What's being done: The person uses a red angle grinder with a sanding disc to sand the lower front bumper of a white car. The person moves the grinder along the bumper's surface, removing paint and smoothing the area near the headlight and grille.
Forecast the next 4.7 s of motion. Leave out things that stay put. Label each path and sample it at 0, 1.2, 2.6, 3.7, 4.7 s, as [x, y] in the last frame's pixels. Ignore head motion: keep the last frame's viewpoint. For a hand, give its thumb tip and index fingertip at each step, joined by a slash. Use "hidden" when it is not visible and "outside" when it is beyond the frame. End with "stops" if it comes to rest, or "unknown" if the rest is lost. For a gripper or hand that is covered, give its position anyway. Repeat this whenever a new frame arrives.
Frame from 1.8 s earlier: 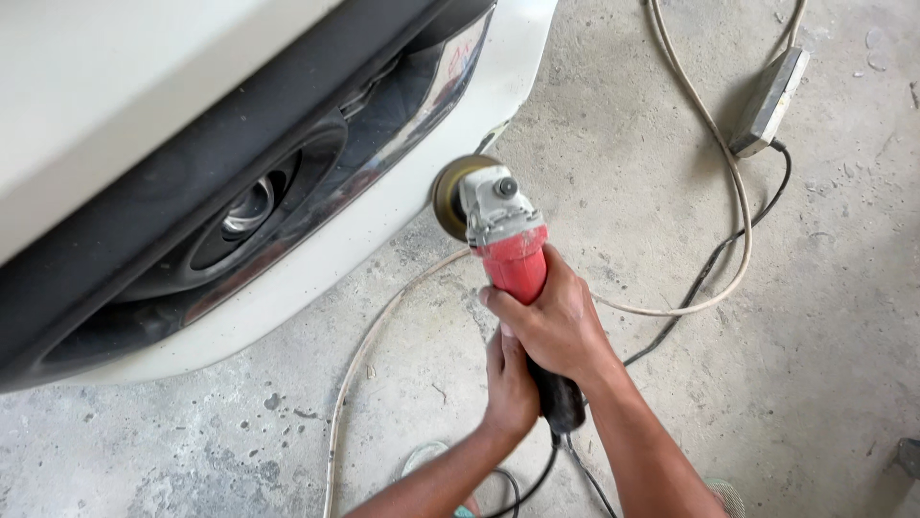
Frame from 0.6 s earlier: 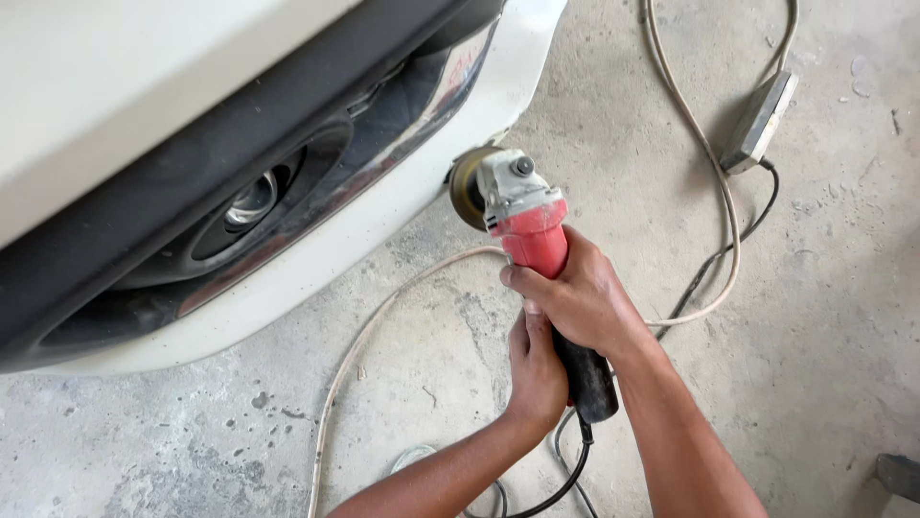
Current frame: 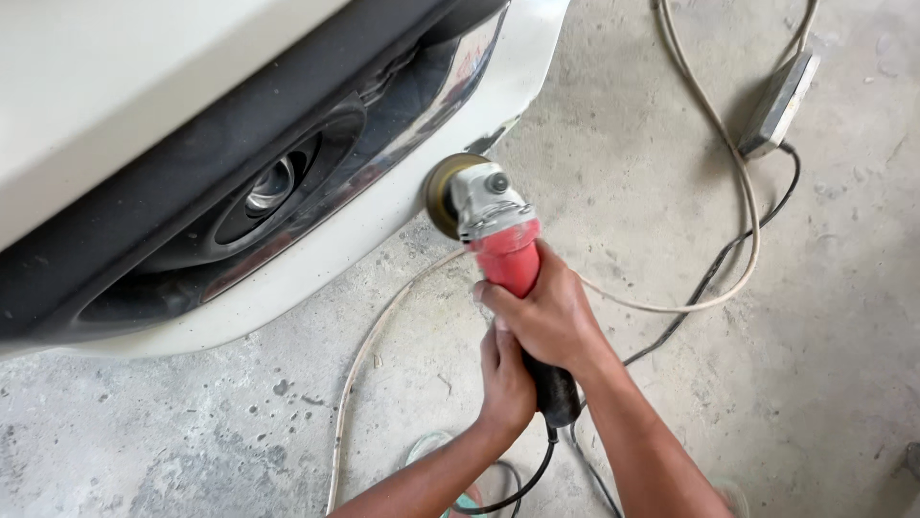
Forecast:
red angle grinder: [507, 263] [504, 271] [579, 187] [560, 217] [526, 242]
left hand: [504, 317]/[535, 312] [486, 314]/[508, 306] [563, 233]/[592, 250] [542, 246]/[529, 261] [533, 270]/[489, 266]
right hand: [482, 290]/[500, 275] [474, 295]/[486, 274] [558, 201]/[563, 189] [530, 212]/[545, 219] [507, 238]/[507, 246]

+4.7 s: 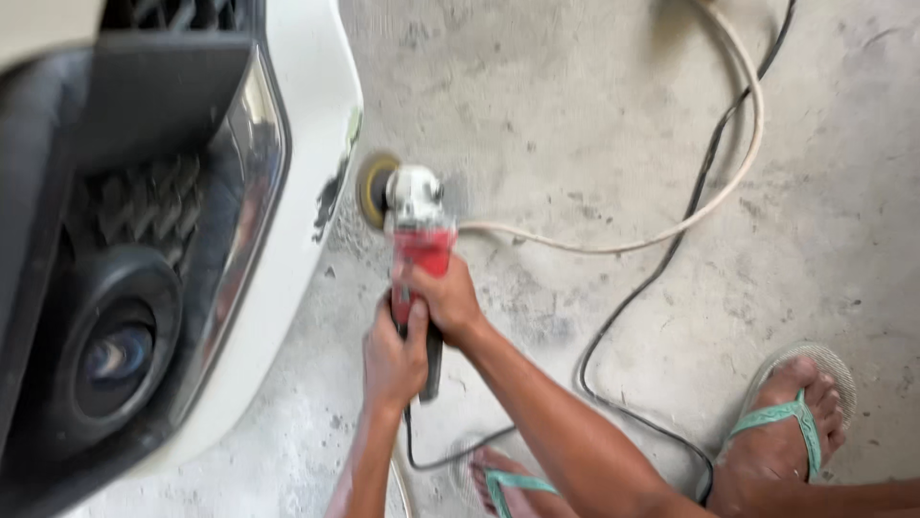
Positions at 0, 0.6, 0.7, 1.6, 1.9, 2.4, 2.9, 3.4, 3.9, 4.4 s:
red angle grinder: [421, 259] [379, 285] [377, 284] [383, 270] [387, 264] [392, 252] [401, 242] [390, 273] [392, 274] [404, 297]
left hand: [421, 296]/[405, 292] [388, 321]/[356, 322] [383, 324]/[350, 321] [390, 308]/[357, 307] [395, 300]/[363, 300] [399, 287]/[368, 286] [406, 278]/[370, 280] [397, 311]/[363, 315] [401, 315]/[368, 312] [407, 345]/[398, 333]
right hand: [395, 268]/[405, 271] [363, 288]/[354, 294] [360, 287]/[351, 290] [366, 276]/[356, 276] [374, 266]/[362, 267] [375, 252]/[365, 258] [376, 242]/[376, 245] [366, 274]/[368, 275] [375, 280]/[365, 283] [377, 312]/[388, 312]

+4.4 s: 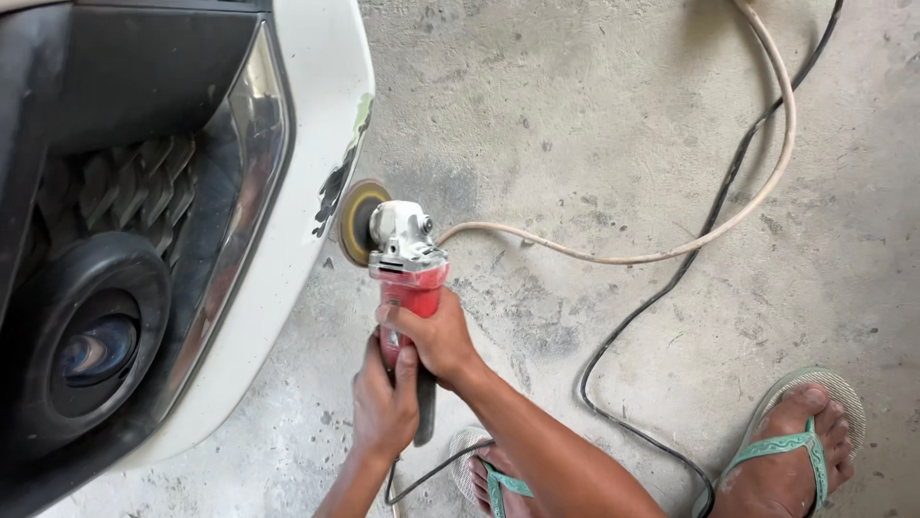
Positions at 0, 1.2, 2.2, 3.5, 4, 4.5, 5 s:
red angle grinder: [408, 298] [449, 222] [445, 182] [494, 127] [481, 124] [482, 103] [483, 67]
left hand: [409, 349]/[400, 334] [430, 268]/[465, 237] [468, 256]/[484, 226] [507, 198]/[515, 224] [485, 172]/[518, 140] [491, 150]/[515, 126] [484, 126]/[525, 95]
right hand: [380, 313]/[391, 313] [410, 257]/[424, 232] [400, 213]/[419, 184] [462, 171]/[476, 136] [465, 155]/[473, 112] [458, 137]/[457, 91] [454, 107]/[459, 66]

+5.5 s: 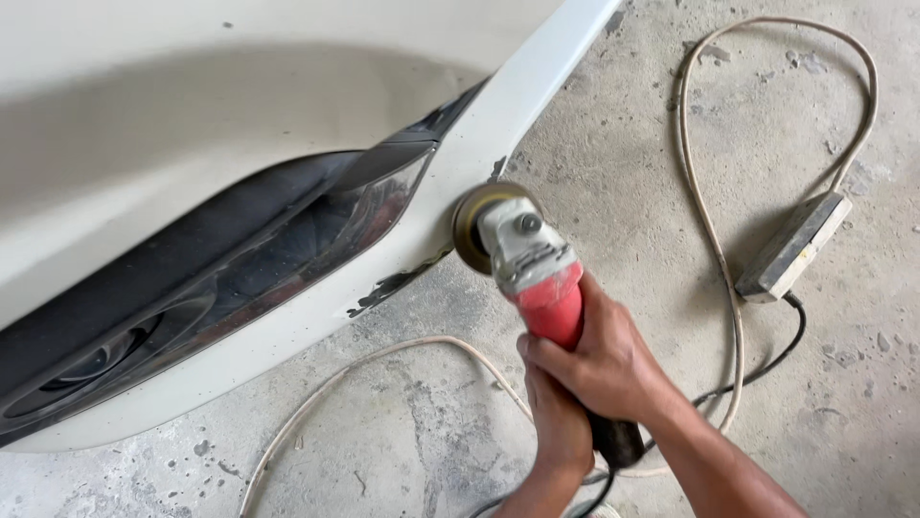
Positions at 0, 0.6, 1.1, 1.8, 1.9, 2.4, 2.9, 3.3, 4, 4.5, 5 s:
red angle grinder: [551, 309] [531, 320] [540, 323] [510, 336] [520, 363] [534, 339] [521, 338] [526, 341] [517, 343] [532, 327] [518, 339]
left hand: [531, 347]/[560, 333] [513, 358]/[553, 347] [512, 356]/[557, 358] [493, 375]/[536, 361] [501, 403]/[550, 385] [509, 379]/[569, 366] [498, 375]/[561, 359] [504, 382]/[559, 375] [497, 387]/[551, 371] [511, 368]/[568, 366] [496, 380]/[555, 371]
right hand: [530, 344]/[542, 302] [507, 361]/[518, 319] [507, 359]/[527, 326] [483, 386]/[488, 345] [491, 410]/[511, 378] [503, 374]/[529, 354] [494, 379]/[518, 356] [495, 383]/[519, 356] [494, 393]/[506, 359] [501, 369]/[535, 342] [497, 380]/[518, 355]

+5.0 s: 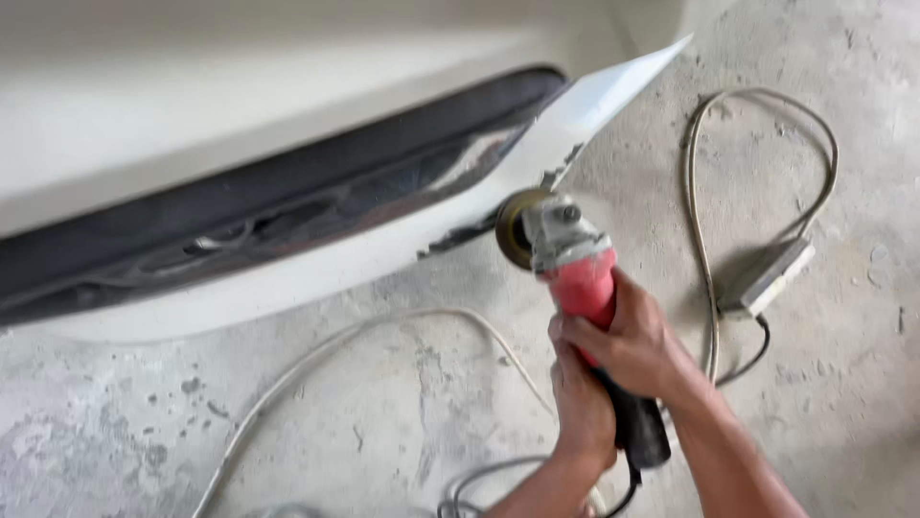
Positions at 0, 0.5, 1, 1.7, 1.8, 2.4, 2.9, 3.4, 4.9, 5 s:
red angle grinder: [582, 292] [601, 299] [583, 290] [579, 317] [588, 299] [584, 279] [576, 291] [572, 292] [588, 279] [596, 258]
left hand: [556, 326]/[604, 327] [570, 326]/[615, 340] [555, 320]/[601, 327] [557, 343]/[584, 345] [558, 325]/[588, 336] [558, 316]/[595, 303] [544, 326]/[601, 333] [543, 327]/[601, 332] [557, 299]/[577, 318] [564, 273]/[578, 301]
right hand: [565, 322]/[580, 306] [572, 325]/[592, 309] [557, 315]/[577, 305] [561, 346]/[566, 315] [573, 322]/[582, 298] [574, 301]/[599, 299] [563, 307]/[576, 302] [559, 304]/[571, 304] [580, 290]/[580, 269] [588, 265]/[593, 255]

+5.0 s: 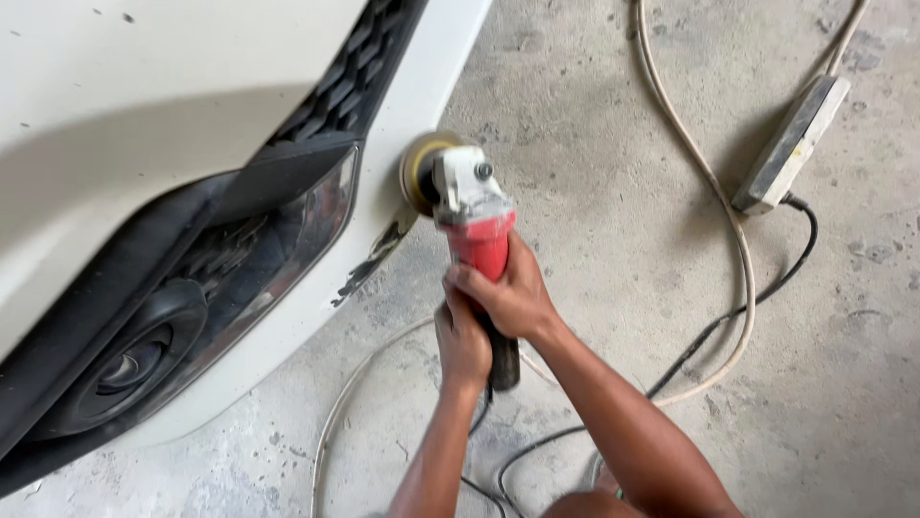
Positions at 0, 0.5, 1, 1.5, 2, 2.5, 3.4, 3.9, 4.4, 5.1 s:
red angle grinder: [479, 250] [484, 317] [461, 297] [462, 285] [459, 283] [458, 294] [456, 326] [484, 285] [462, 290] [481, 315]
left hand: [452, 278]/[495, 292] [460, 348]/[467, 335] [445, 329]/[427, 330] [467, 319]/[426, 318] [478, 313]/[425, 316] [458, 335]/[424, 327] [436, 378]/[424, 352] [484, 317]/[459, 310] [472, 319]/[430, 319] [487, 359]/[467, 348]
right hand: [452, 270]/[470, 251] [465, 335]/[477, 325] [449, 303]/[451, 320] [457, 296]/[433, 278] [457, 289]/[435, 294] [453, 304]/[438, 306] [443, 349]/[464, 347] [488, 284]/[462, 262] [472, 285]/[434, 277] [472, 334]/[470, 337]

